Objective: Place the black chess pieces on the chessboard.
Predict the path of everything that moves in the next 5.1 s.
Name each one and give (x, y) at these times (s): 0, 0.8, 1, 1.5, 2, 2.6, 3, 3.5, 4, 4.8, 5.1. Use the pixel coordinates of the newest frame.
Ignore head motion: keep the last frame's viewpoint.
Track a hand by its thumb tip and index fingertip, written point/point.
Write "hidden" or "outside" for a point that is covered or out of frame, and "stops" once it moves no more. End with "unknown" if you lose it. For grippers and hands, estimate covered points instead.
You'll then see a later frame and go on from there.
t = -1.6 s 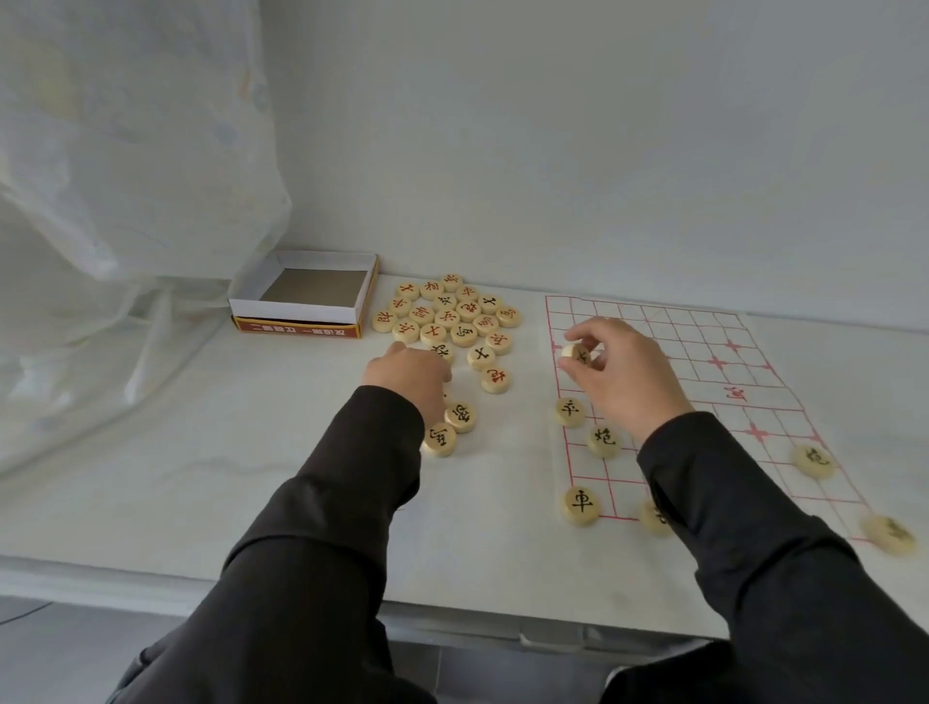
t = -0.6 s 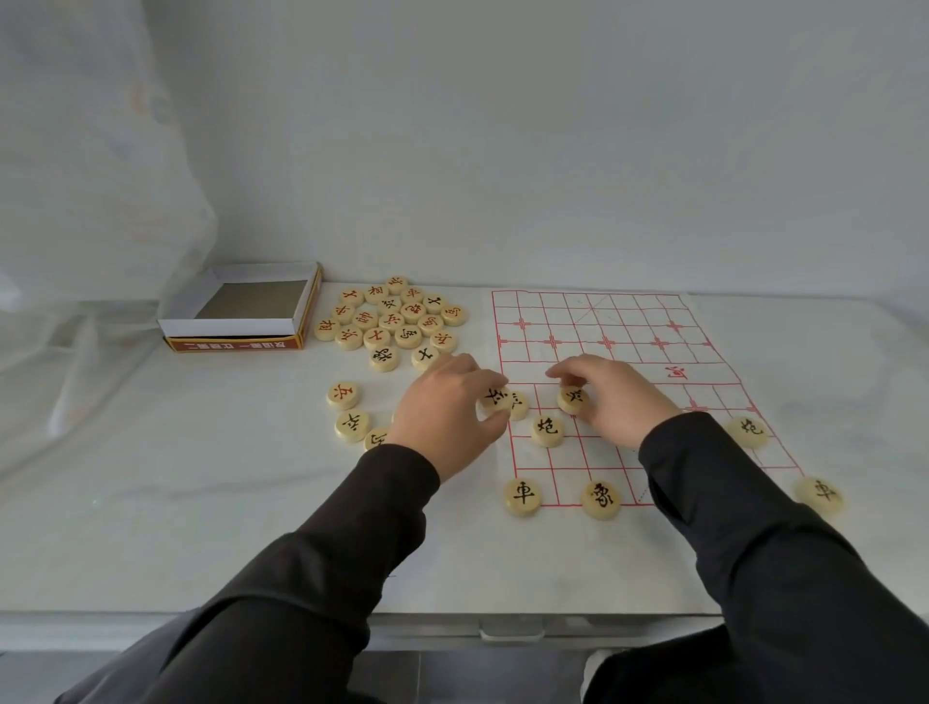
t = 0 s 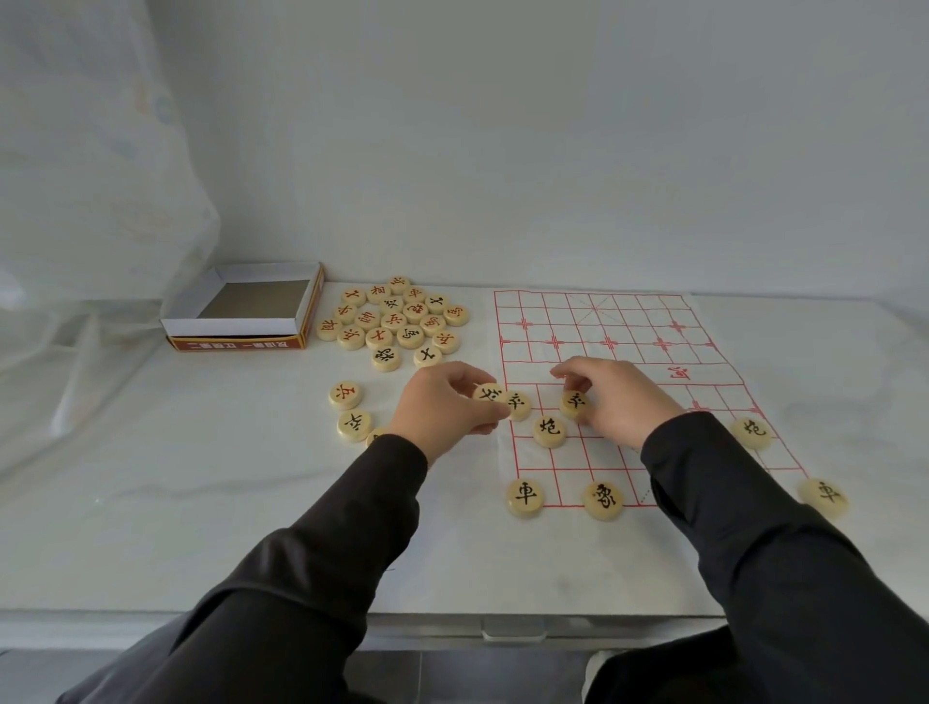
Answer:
black soldier chess piece (卒): (491, 395) (490, 392) (497, 392) (524, 392) (642, 369) (638, 404) stops
black horse chess piece (馬): (374, 437) (374, 437) (374, 437) (374, 437) (374, 437) (374, 437) (374, 437) (374, 437) (374, 437) (390, 445) (409, 432)
left hand: (509, 406)/(499, 386) (485, 397)/(489, 373) (496, 397)/(489, 386) (515, 405)/(510, 392) (491, 399)/(512, 398) (482, 392)/(509, 395) (481, 390)/(506, 391) (460, 371)/(483, 373) (355, 398)/(368, 387) (361, 445)/(380, 410) (366, 440)/(368, 414)
right hand: (579, 410)/(550, 366) (585, 406)/(553, 367) (563, 389)/(550, 358) (526, 383)/(522, 389) (648, 366)/(628, 346) (640, 385)/(627, 378) (627, 411)/(623, 386) (549, 375)/(542, 353) (427, 415)/(413, 397) (377, 449)/(383, 419) (406, 432)/(394, 399)

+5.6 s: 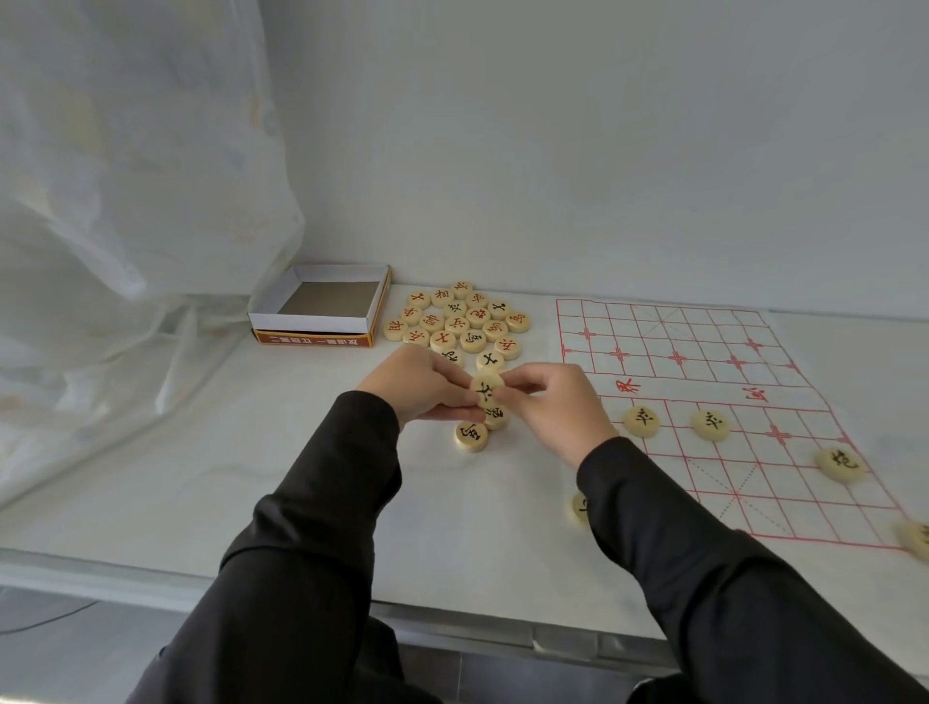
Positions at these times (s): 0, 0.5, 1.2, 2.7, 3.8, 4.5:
black soldier chess piece (卒): (488, 389) (606, 374) (802, 405) hidden (786, 430) (786, 430)
left hand: (474, 401)/(478, 394) (574, 401)/(576, 407) (679, 433)/(693, 401) (649, 419)/(653, 386) (456, 361)/(458, 330) (417, 315)/(422, 302)
right hand: (491, 387)/(491, 379) (618, 368)/(596, 351) (815, 399)/(809, 384) (736, 398)/(738, 379) (530, 382)/(518, 355) (472, 292)/(458, 289)

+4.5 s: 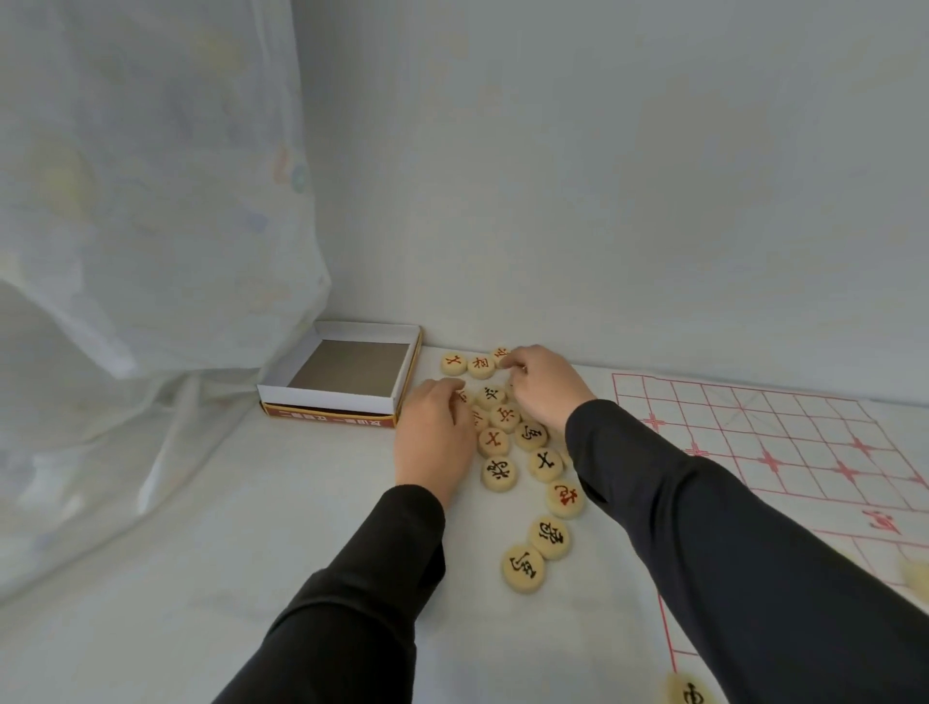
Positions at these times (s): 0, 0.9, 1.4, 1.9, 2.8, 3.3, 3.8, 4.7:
black soldier chess piece (卒): (493, 395) (493, 395) (494, 401) (580, 422) (798, 571) (880, 573) outside outside
left hand: (452, 394)/(458, 375) (441, 376)/(437, 347) (454, 369)/(465, 346) (498, 415)/(524, 380) (755, 540)/(750, 568) (790, 557)/(787, 528) (806, 595)/(801, 548) (785, 580)/(782, 534)
right hand: (517, 365)/(499, 359) (480, 412)/(491, 389) (486, 400)/(505, 385) (574, 433)/(578, 409) (753, 566)/(776, 534) (842, 560)/(858, 536) outside outside

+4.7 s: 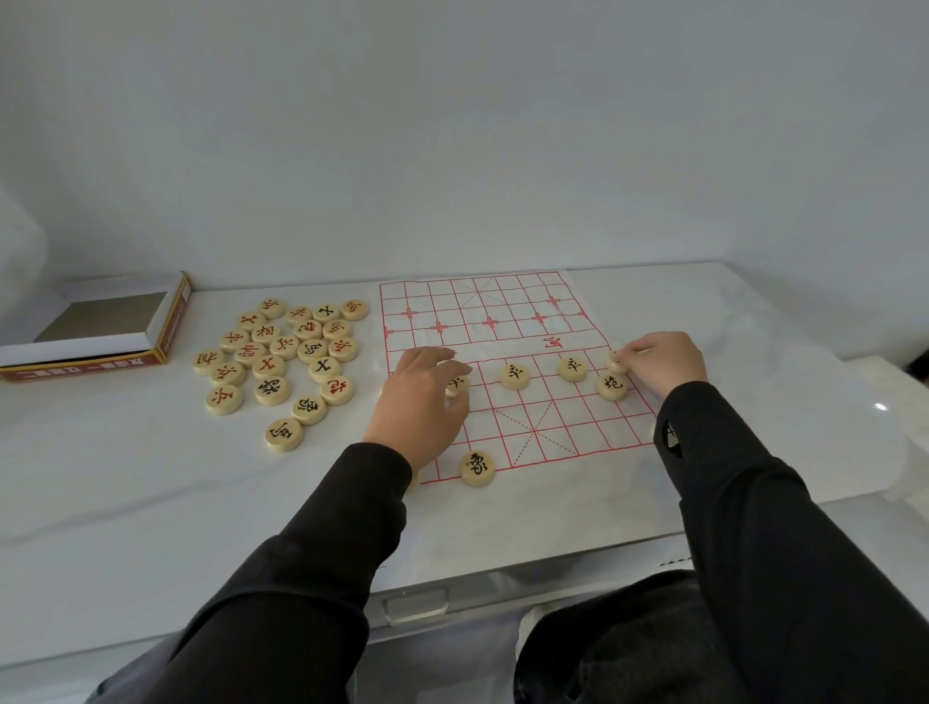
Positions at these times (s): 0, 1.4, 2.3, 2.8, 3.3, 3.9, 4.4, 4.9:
black horse chess piece (馬): (312, 350) (312, 350) (312, 350) (311, 347) (336, 351) (431, 432) (446, 470) (446, 470)
left hand: (464, 382)/(468, 357) (258, 379)/(271, 354) (226, 413)/(241, 364) (274, 417)/(264, 372) (281, 395)/(274, 368) (342, 391)/(352, 382) (346, 398)/(356, 390) (408, 472)/(400, 452)
right hand: (622, 348)/(627, 348) (371, 350)/(371, 345) (337, 383)/(311, 364) (299, 347)/(303, 331) (319, 359)/(319, 331) (422, 439)/(403, 417) (438, 473)/(412, 446) (432, 474)/(411, 445)

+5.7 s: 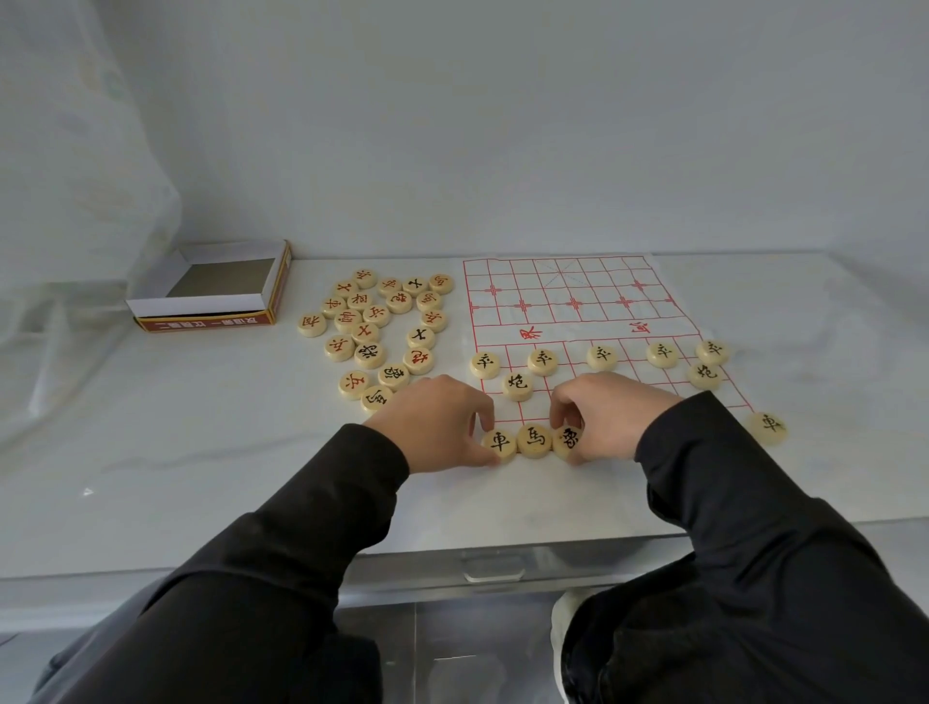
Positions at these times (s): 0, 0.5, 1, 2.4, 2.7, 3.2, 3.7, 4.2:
black advisor chess piece (士): (415, 286) (415, 286) (415, 286) (415, 286) (415, 286) (415, 286) (401, 265) (506, 293)
left hand: (506, 450)/(495, 426) (506, 447)/(495, 418) (513, 450)/(499, 419) (366, 388)/(371, 337) (365, 395)/(375, 332) (356, 373)/(374, 337) (369, 353)/(372, 332) (439, 347)/(444, 321)
right hand: (562, 454)/(547, 423) (531, 455)/(519, 415) (521, 452)/(514, 417) (425, 358)/(395, 329) (415, 369)/(389, 343) (426, 284)/(414, 262) (389, 264)/(395, 245) (503, 296)/(496, 289)

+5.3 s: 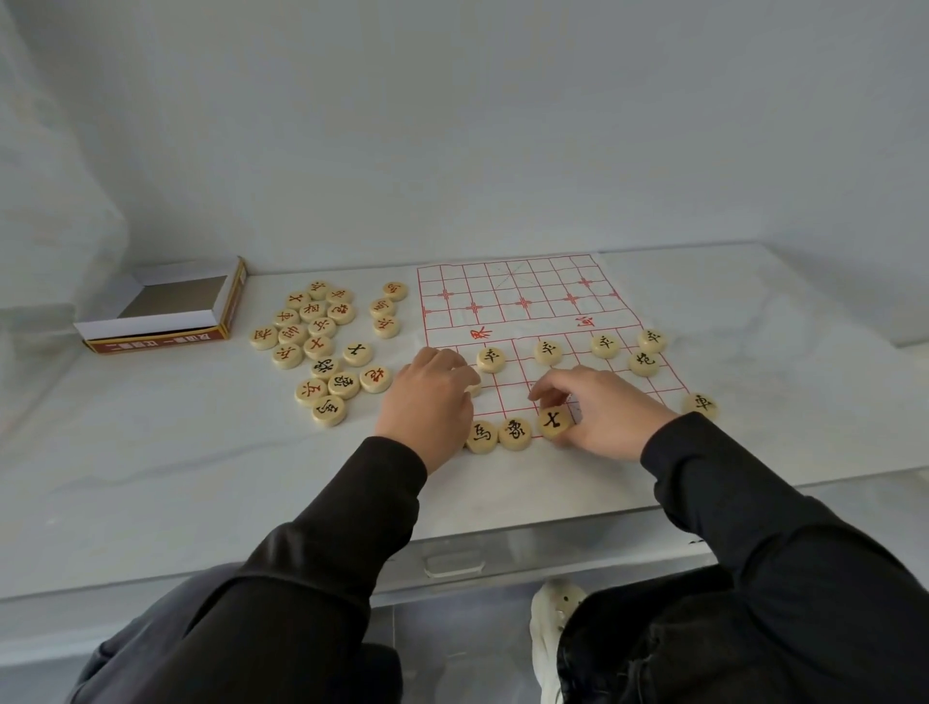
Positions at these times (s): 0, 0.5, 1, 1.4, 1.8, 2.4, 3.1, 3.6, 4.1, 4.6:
black general chess piece (將): (325, 367) (325, 367) (325, 367) (325, 367) (325, 367) (323, 351) (489, 358) (591, 405) (583, 423) (579, 424)
left hand: (463, 384)/(477, 369) (463, 382)/(477, 367) (438, 374)/(451, 360) (309, 360)/(322, 352) (276, 379)/(292, 374) (289, 378)/(303, 376) (418, 365)/(436, 349) (461, 399)/(483, 394) (462, 395)/(482, 391) (451, 383)/(470, 375)
right hand: (552, 429)/(525, 395) (545, 437)/(521, 399) (522, 406)/(507, 371) (406, 376)/(391, 354) (348, 351)/(334, 337) (331, 350)/(322, 353) (477, 368)/(470, 339) (571, 404)/(584, 398) (579, 429)/(573, 403) (568, 413)/(563, 382)

